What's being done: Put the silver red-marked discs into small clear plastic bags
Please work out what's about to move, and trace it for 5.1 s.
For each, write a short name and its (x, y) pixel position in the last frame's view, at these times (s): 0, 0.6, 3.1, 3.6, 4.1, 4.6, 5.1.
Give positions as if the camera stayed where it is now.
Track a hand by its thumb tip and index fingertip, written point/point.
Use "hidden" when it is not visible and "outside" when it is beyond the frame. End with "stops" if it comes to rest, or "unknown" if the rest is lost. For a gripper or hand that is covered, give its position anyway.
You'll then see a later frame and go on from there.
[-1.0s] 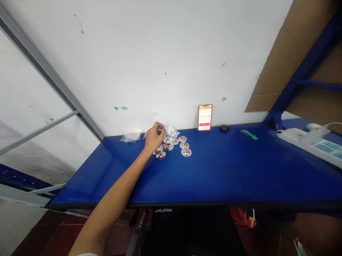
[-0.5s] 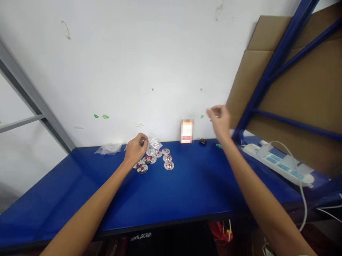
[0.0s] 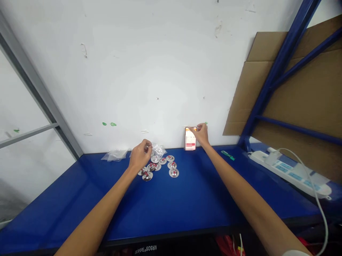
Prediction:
small clear plastic bag with a disc: (158, 151) (158, 153) (157, 164) (157, 164) (157, 164) (157, 164) (160, 166)
left hand: (150, 148)/(151, 147) (151, 148)/(152, 147) (125, 139)/(131, 146) (144, 147)/(143, 151) (147, 151)/(146, 154) (152, 154)/(150, 158) (155, 159)/(155, 162)
right hand: (189, 127)/(198, 126) (195, 132)/(198, 127) (190, 128)/(200, 125) (196, 131)/(201, 125) (195, 130)/(202, 125) (182, 158)/(178, 156) (177, 165)/(173, 162)

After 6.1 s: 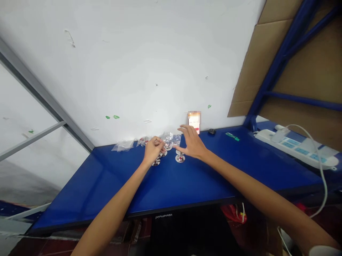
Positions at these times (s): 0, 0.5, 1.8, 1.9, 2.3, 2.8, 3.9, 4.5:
small clear plastic bag with a disc: (171, 140) (173, 144) (175, 148) (175, 147) (176, 151) (175, 151) (174, 152) (177, 146)
left hand: (166, 143)/(162, 144) (171, 143)/(170, 149) (177, 150)/(172, 150) (176, 149)/(171, 150) (175, 149)/(174, 152) (176, 152)/(175, 154) (176, 149)/(172, 157) (161, 145)/(162, 146)
right hand: (174, 147)/(174, 133) (177, 148)/(171, 135) (175, 154)/(170, 141) (175, 153)/(170, 140) (174, 157)/(167, 143) (174, 161)/(168, 140) (173, 159)/(170, 148) (179, 150)/(180, 144)

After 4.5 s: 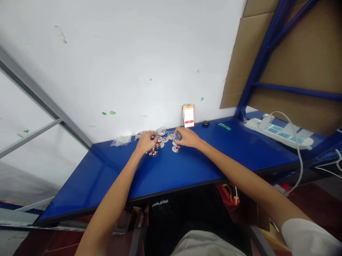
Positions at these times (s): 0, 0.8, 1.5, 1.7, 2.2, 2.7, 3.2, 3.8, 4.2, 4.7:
small clear plastic bag with a disc: (173, 137) (170, 139) (170, 139) (170, 141) (164, 140) (167, 137) (168, 137) (168, 138) (167, 142) (167, 137)
silver red-marked disc: (146, 150) (146, 150) (146, 150) (146, 150) (146, 150) (146, 150) (146, 150) (146, 150) (148, 149) (152, 136)
left hand: (157, 138)/(159, 138) (155, 131)/(156, 131) (167, 136)/(167, 138) (169, 137)/(170, 139) (170, 144)/(173, 141) (165, 132)/(166, 135) (165, 131)/(165, 134) (153, 133)/(153, 137) (148, 149)/(147, 148) (153, 134)/(150, 135)
right hand: (175, 141)/(176, 135) (171, 145)/(172, 136) (170, 146)/(169, 138) (170, 147)/(170, 142) (170, 144)/(169, 141) (170, 138)/(166, 135) (169, 145)/(168, 132) (174, 148)/(173, 142) (174, 149)/(168, 142) (174, 146)/(170, 138)

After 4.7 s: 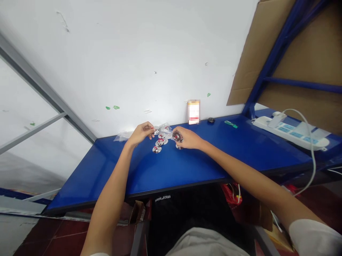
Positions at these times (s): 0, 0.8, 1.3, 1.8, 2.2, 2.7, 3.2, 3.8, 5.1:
silver red-marked disc: (156, 132) (153, 131) (153, 135) (157, 136) (150, 128) (156, 128) (160, 133) (165, 133) (166, 133)
left hand: (157, 130)/(153, 131) (152, 130)/(151, 130) (153, 134)/(153, 133) (158, 136)/(158, 135) (149, 127)/(149, 126) (154, 128)/(154, 128) (159, 130)/(159, 129) (165, 133)/(162, 131) (168, 130)/(168, 132)
right hand: (178, 143)/(173, 135) (177, 142)/(172, 132) (177, 143)/(171, 131) (177, 142)/(170, 131) (177, 142)/(171, 130) (179, 133)/(171, 130) (178, 132)/(170, 131) (177, 140)/(168, 126) (172, 134)/(171, 126)

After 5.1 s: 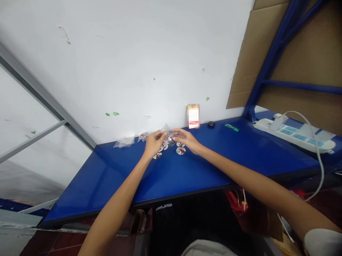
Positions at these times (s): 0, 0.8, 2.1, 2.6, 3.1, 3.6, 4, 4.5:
small clear plastic bag with a disc: (169, 135) (172, 141) (170, 144) (171, 143) (172, 145) stops
left hand: (168, 135)/(169, 137) (172, 143)/(173, 136) (167, 138)/(167, 136) (170, 140)/(170, 140) (170, 140)/(171, 141) (169, 141)/(170, 143) (175, 150)/(177, 144) (171, 143)/(174, 145)
right hand: (172, 139)/(171, 131) (174, 139)/(172, 131) (173, 140)/(172, 140) (174, 139)/(173, 136) (174, 140)/(172, 140) (176, 139)/(173, 137) (178, 141)/(173, 140) (176, 144)/(174, 145)

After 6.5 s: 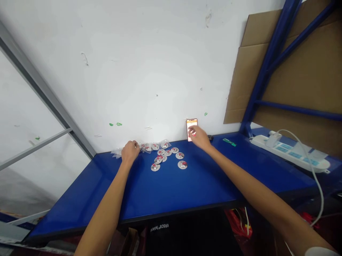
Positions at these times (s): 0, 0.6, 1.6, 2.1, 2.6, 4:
left hand: (137, 145)/(138, 145) (143, 144)/(144, 146) (144, 145)/(145, 146) (144, 145)/(145, 146) (145, 145)/(146, 146) (162, 156)/(160, 157)
right hand: (190, 132)/(189, 129) (190, 121)/(199, 118) (195, 123)/(200, 119) (195, 124)/(200, 119) (191, 120)/(200, 118) (184, 154)/(183, 156)

